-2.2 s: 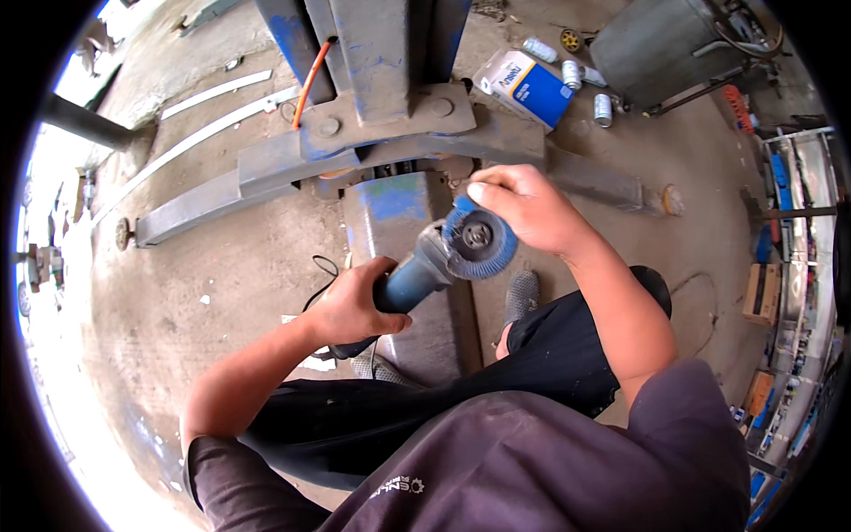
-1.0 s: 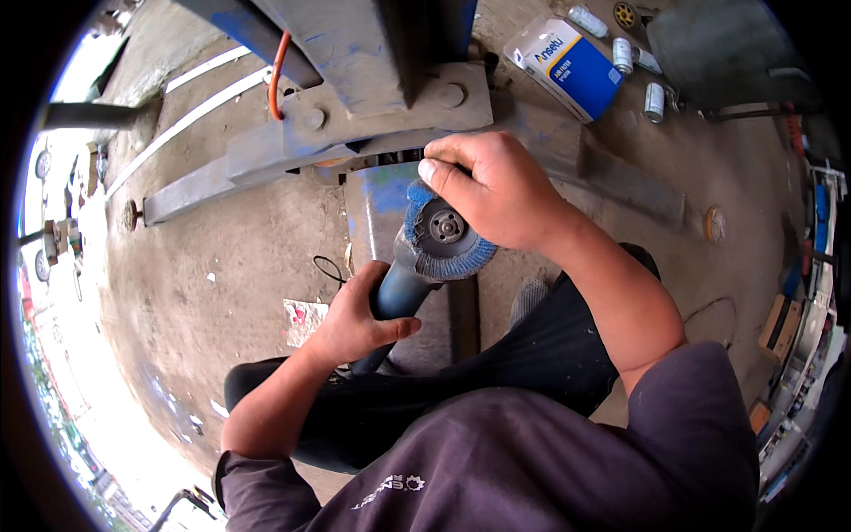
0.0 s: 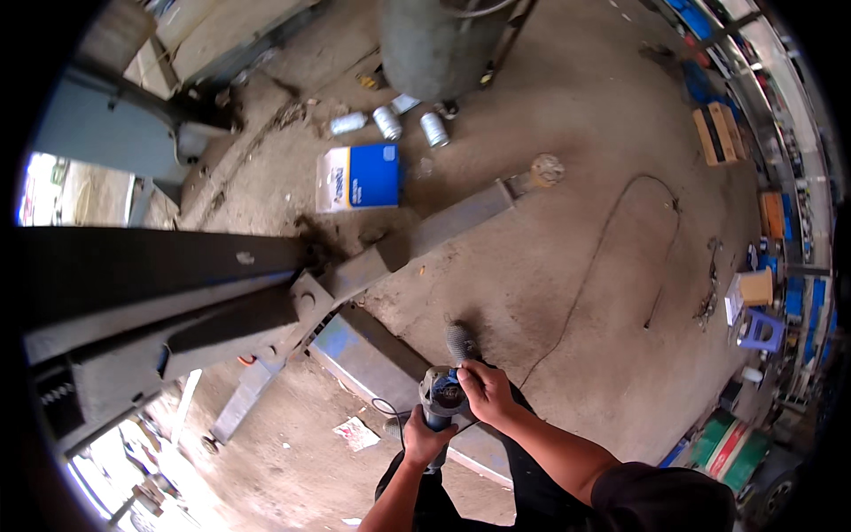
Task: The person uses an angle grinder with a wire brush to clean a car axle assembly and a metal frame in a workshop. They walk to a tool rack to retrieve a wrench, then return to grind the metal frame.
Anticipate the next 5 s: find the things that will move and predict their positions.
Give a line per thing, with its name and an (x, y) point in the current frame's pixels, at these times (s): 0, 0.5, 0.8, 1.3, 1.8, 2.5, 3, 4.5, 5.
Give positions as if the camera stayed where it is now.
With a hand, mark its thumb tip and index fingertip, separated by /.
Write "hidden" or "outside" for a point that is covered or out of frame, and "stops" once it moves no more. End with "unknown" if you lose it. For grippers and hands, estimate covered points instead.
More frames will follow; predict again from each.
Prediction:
angle grinder with blue disc: (440, 403) (441, 388) (378, 345) (525, 243) (685, 122) (737, 149) (750, 159) (780, 158) (815, 142)
left hand: (456, 425)/(432, 410) (440, 438)/(405, 405) (389, 404)/(358, 373) (537, 301)/(504, 281) (692, 153)/(673, 138) (744, 172)/(732, 161) (757, 177)/(748, 165) (789, 178)/(783, 167) (809, 156)/(805, 143)
right hand: (457, 372)/(461, 376) (569, 436)/(565, 436) (559, 512)/(559, 507) (631, 432)/(632, 426) (677, 393)/(671, 399) (758, 347)/(752, 350) (744, 318)/(741, 318) (788, 193)/(781, 196) unknown

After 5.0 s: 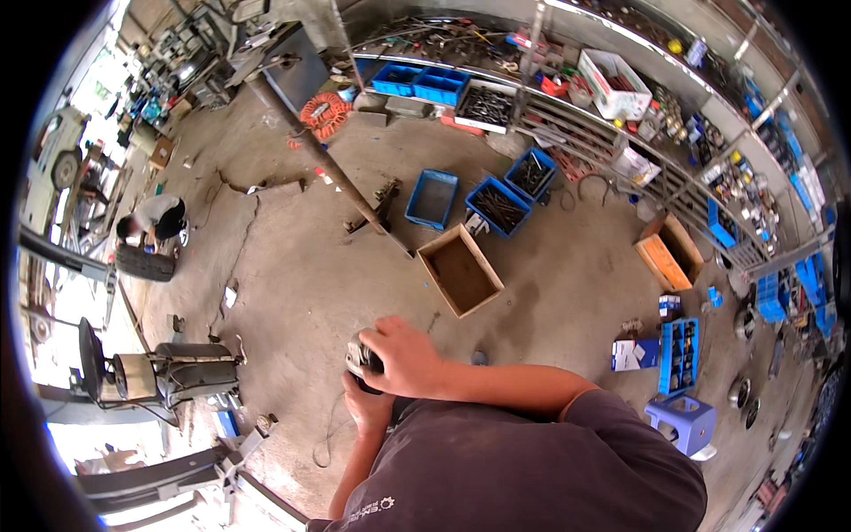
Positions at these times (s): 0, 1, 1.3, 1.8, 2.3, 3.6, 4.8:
angle grinder with blue disc: (363, 363) (253, 299) (221, 273) (221, 220) (223, 178) (284, 114) (327, 77)
left hand: (394, 375)/(361, 368) (267, 311)/(243, 296) (240, 279)/(225, 271) (232, 229)/(221, 218) (240, 181)/(245, 176) (283, 123)/(288, 116) (323, 79)/(331, 78)
right hand: (366, 369)/(366, 341) (253, 264)/(255, 281) (220, 273)/(217, 263) (216, 203)/(227, 195) (212, 170)/(216, 163) (289, 104)/(302, 104) (334, 72)/(344, 74)

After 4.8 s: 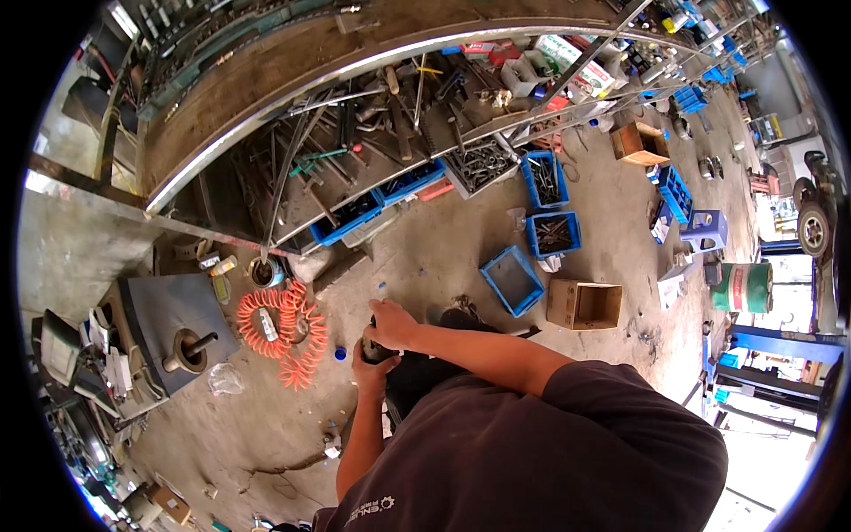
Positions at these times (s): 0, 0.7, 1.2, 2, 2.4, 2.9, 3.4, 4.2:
angle grinder with blue disc: (374, 346) (397, 224) (397, 220) (425, 217) (443, 175) (509, 138) (520, 126) (513, 132)
left hand: (397, 360)/(373, 337) (427, 239)/(390, 217) (422, 233)/(382, 212) (450, 233)/(412, 206) (470, 183)/(429, 162) (528, 155)/(501, 130) (538, 142)/(501, 117) (532, 142)/(491, 128)
right hand: (370, 329)/(375, 310) (392, 206)/(394, 191) (390, 198)/(387, 180) (423, 194)/(419, 177) (436, 157)/(430, 147) (508, 124)/(503, 121) (587, 92)/(565, 88) (605, 7)/(605, 7)

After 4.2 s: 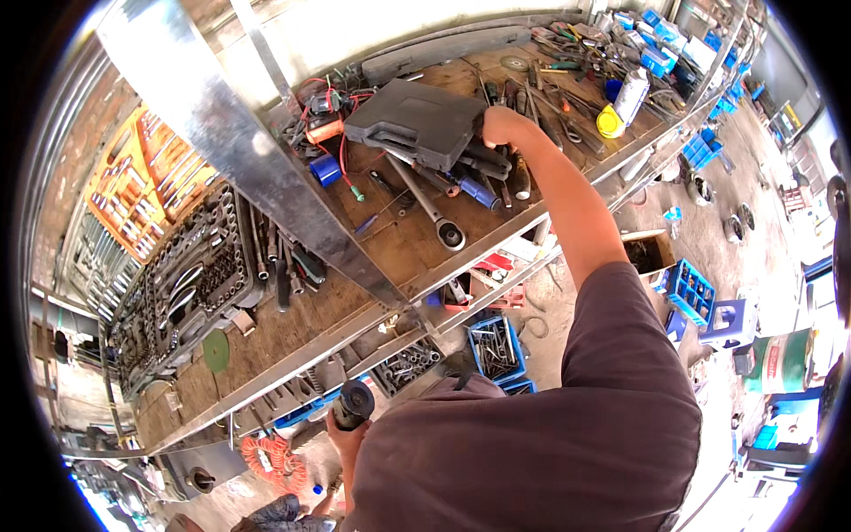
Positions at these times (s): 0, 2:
angle grinder with blue disc: (351, 407) (335, 449)
left hand: (367, 419)/(330, 405) (361, 455)/(324, 451)
right hand: (489, 144)/(492, 141) (338, 458)/(312, 418)

